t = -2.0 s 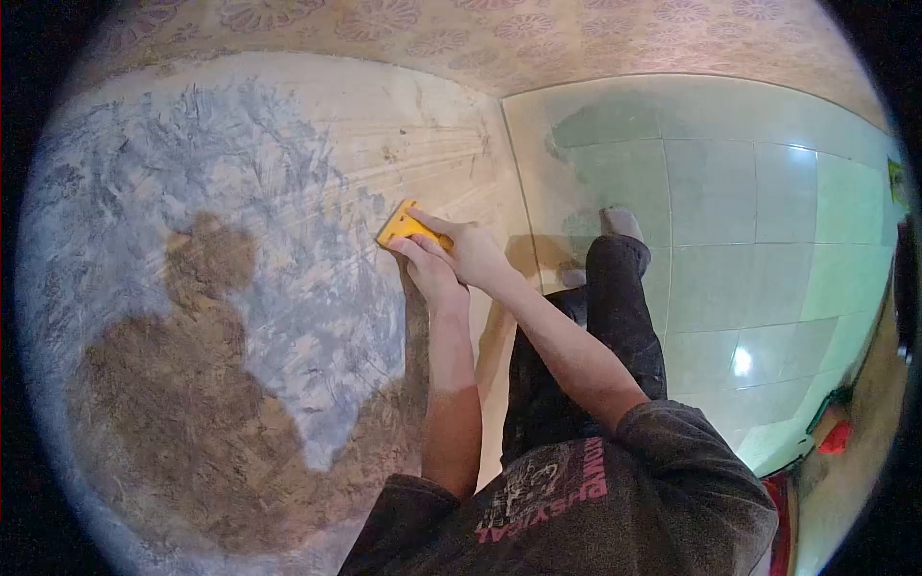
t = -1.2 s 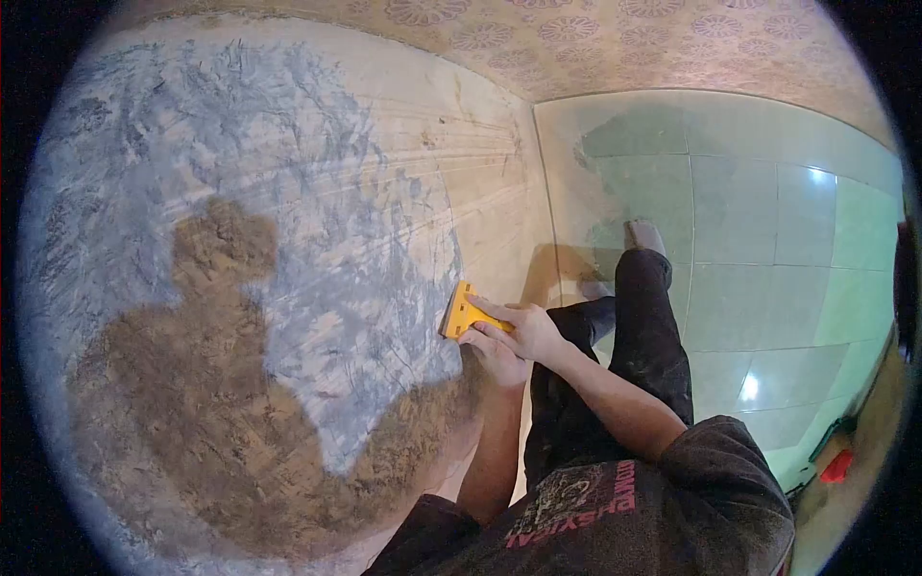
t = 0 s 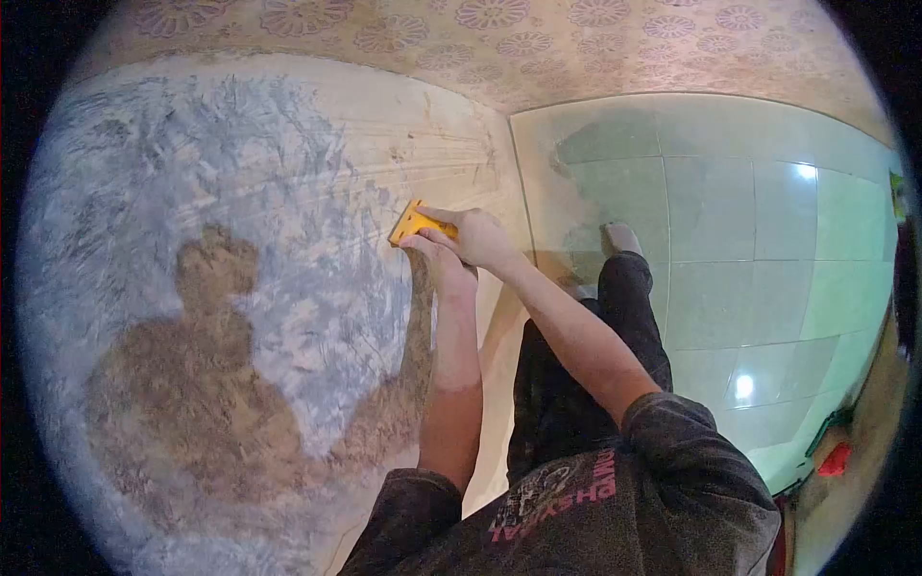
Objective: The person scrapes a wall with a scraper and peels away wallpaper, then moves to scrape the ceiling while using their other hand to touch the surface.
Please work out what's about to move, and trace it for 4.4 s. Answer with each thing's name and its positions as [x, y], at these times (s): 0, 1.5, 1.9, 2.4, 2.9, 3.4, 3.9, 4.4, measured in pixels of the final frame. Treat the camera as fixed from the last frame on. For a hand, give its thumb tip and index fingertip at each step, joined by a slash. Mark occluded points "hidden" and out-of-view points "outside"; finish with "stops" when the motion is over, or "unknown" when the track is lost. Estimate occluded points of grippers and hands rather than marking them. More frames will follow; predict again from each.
yellow scraper: [419, 225] [419, 302] [413, 253] [412, 269] [419, 316] [412, 283] [410, 269] [420, 313]
left hand: [399, 241]/[426, 221] [404, 324]/[435, 300] [409, 279]/[442, 256] [395, 291]/[426, 269] [401, 335]/[432, 309] [393, 304]/[430, 281] [396, 295]/[428, 264] [403, 336]/[435, 311]
right hand: [431, 237]/[428, 211] [426, 318]/[421, 287] [413, 267]/[409, 234] [419, 287]/[418, 253] [426, 331]/[421, 298] [419, 298]/[417, 268] [419, 287]/[414, 254] [422, 332]/[420, 296]

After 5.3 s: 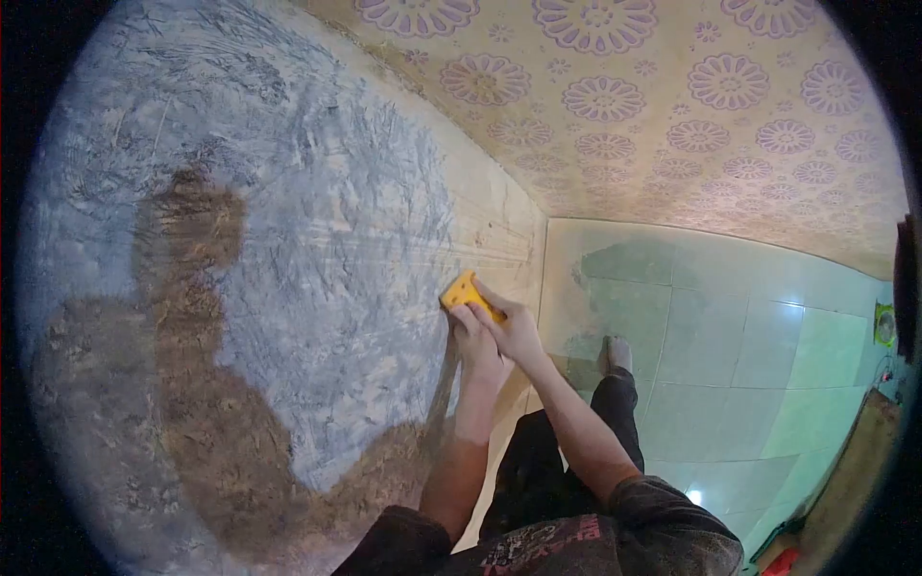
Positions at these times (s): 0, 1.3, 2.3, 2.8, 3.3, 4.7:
yellow scraper: [470, 294] [438, 400] [457, 252] [473, 177] [487, 270] [476, 175]
left hand: [448, 302]/[472, 293] [410, 396]/[425, 364] [429, 253]/[455, 255] [455, 167]/[469, 178] [471, 270]/[481, 257] [461, 183]/[473, 184]
right hand: [475, 311]/[479, 285] [449, 443]/[454, 398] [464, 264]/[466, 239] [482, 183]/[481, 171] [495, 285]/[499, 255] [485, 181]/[488, 168]

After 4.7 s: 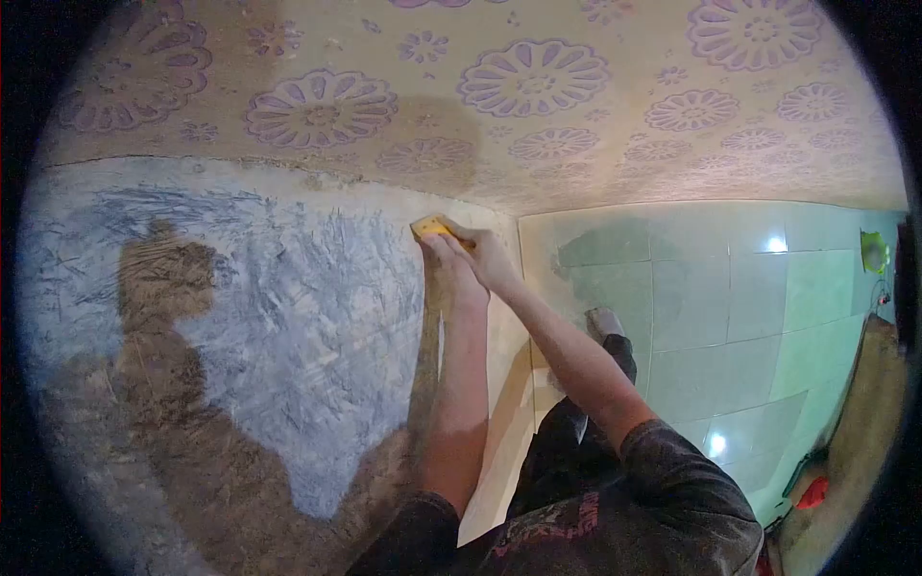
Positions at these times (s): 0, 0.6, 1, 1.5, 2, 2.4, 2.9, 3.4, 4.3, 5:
yellow scraper: [436, 229] [453, 371] [440, 383] [441, 344] [444, 286] [445, 229] [521, 393] [557, 502] [630, 474] [670, 457]
left hand: [424, 239]/[436, 230] [443, 385]/[453, 360] [415, 397]/[431, 372] [418, 359]/[436, 331] [422, 294]/[443, 283] [423, 229]/[441, 229] [519, 399]/[534, 396] [554, 522]/[571, 506] [585, 557]/[601, 547] outside
right hand: [446, 242]/[447, 223] [467, 388]/[464, 362] [447, 400]/[442, 369] [452, 359]/[448, 332] [452, 298]/[448, 274] [450, 239]/[448, 222] [529, 407]/[527, 390] [568, 511]/[558, 502] [642, 475]/[628, 483] [681, 466]/[662, 466]

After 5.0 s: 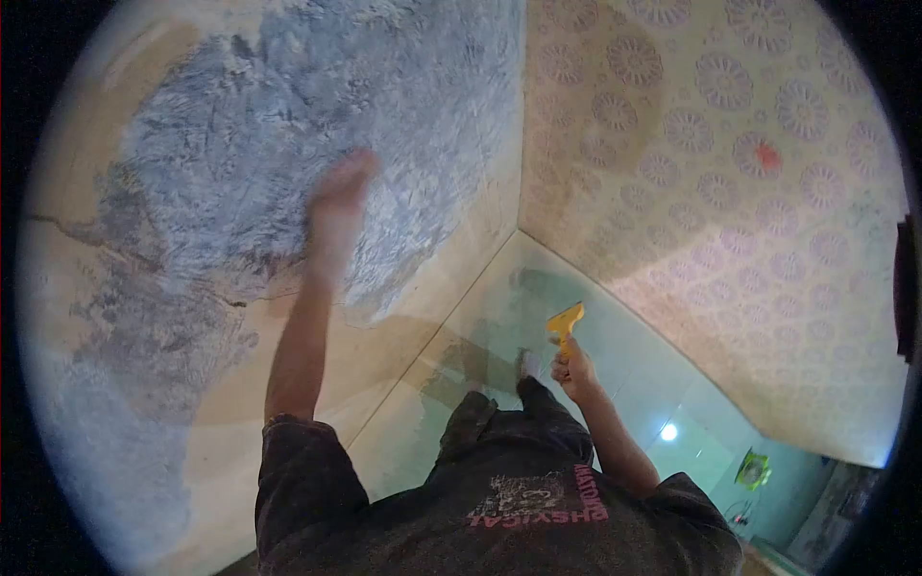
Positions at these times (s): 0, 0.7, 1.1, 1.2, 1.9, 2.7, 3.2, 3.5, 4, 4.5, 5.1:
yellow scraper: [563, 325] [549, 374] [549, 405] [553, 402] [553, 394] [535, 384] [518, 346] [542, 357] [518, 334] [409, 272] [400, 263]
left hand: [357, 184]/[372, 163] [438, 108]/[449, 85] [383, 311]/[382, 307] [424, 263]/[421, 261] [392, 297]/[399, 296] [404, 292]/[410, 288] [430, 187]/[451, 184] [402, 260]/[418, 254] [400, 268]/[416, 260] [390, 284]/[407, 281] [394, 264]/[409, 275]
right hand: [569, 334]/[551, 340] [551, 383]/[535, 383] [548, 410]/[533, 410] [551, 409]/[536, 409] [554, 401]/[540, 400] [536, 391]/[521, 390] [526, 371]/[511, 372] [544, 365]/[530, 367] [520, 346]/[514, 340] [422, 289]/[428, 269] [401, 282]/[408, 259]

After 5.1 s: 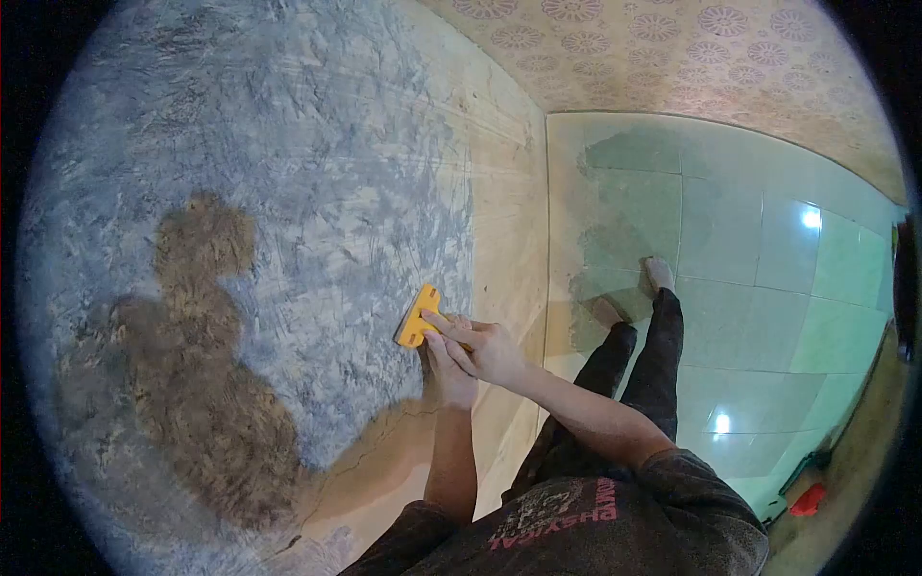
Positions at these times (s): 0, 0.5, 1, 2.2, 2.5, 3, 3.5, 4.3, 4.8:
yellow scraper: [426, 321] [417, 290] [425, 327] [421, 333] [413, 285] [424, 310] [423, 306] [454, 335] [460, 226]
left hand: [421, 328]/[451, 319] [417, 306]/[442, 284] [427, 351]/[425, 321] [400, 349]/[439, 312] [392, 305]/[429, 273] [400, 329]/[429, 293] [398, 343]/[409, 321] [437, 348]/[458, 316] [436, 266]/[454, 249]
right hand: [445, 344]/[430, 312] [436, 310]/[421, 281] [444, 349]/[429, 320] [439, 353]/[426, 323] [431, 305]/[421, 275] [439, 330]/[429, 298] [440, 322]/[429, 292] [465, 351]/[460, 328] [473, 243]/[469, 223]

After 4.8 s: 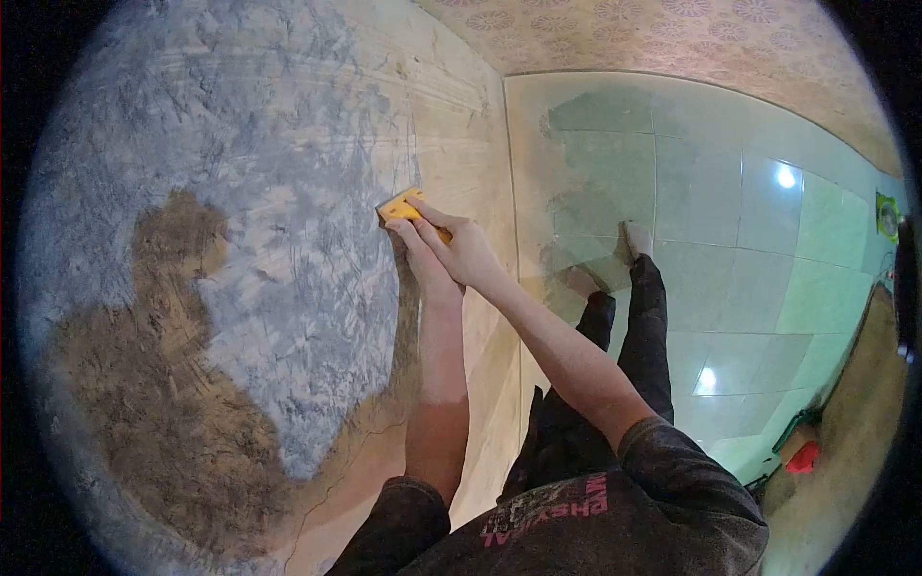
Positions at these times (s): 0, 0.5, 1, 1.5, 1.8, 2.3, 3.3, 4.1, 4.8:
yellow scraper: [406, 212] [418, 302] [415, 256] [419, 328] [419, 284] [401, 178] [454, 417] [735, 327] [693, 366]
left hand: [384, 261]/[405, 237] [424, 324]/[419, 297] [420, 294]/[415, 261] [413, 352]/[426, 314] [408, 312]/[428, 275] [388, 190]/[405, 169] [447, 422]/[469, 389] [655, 418]/[655, 399] [654, 442]/[667, 409]
right hand: [421, 232]/[415, 208] [434, 320]/[426, 293] [432, 270]/[423, 245] [438, 344]/[426, 318] [436, 301]/[426, 275] [416, 192]/[408, 169] [467, 424]/[451, 405] [740, 355]/[723, 343] [714, 384]/[706, 359]

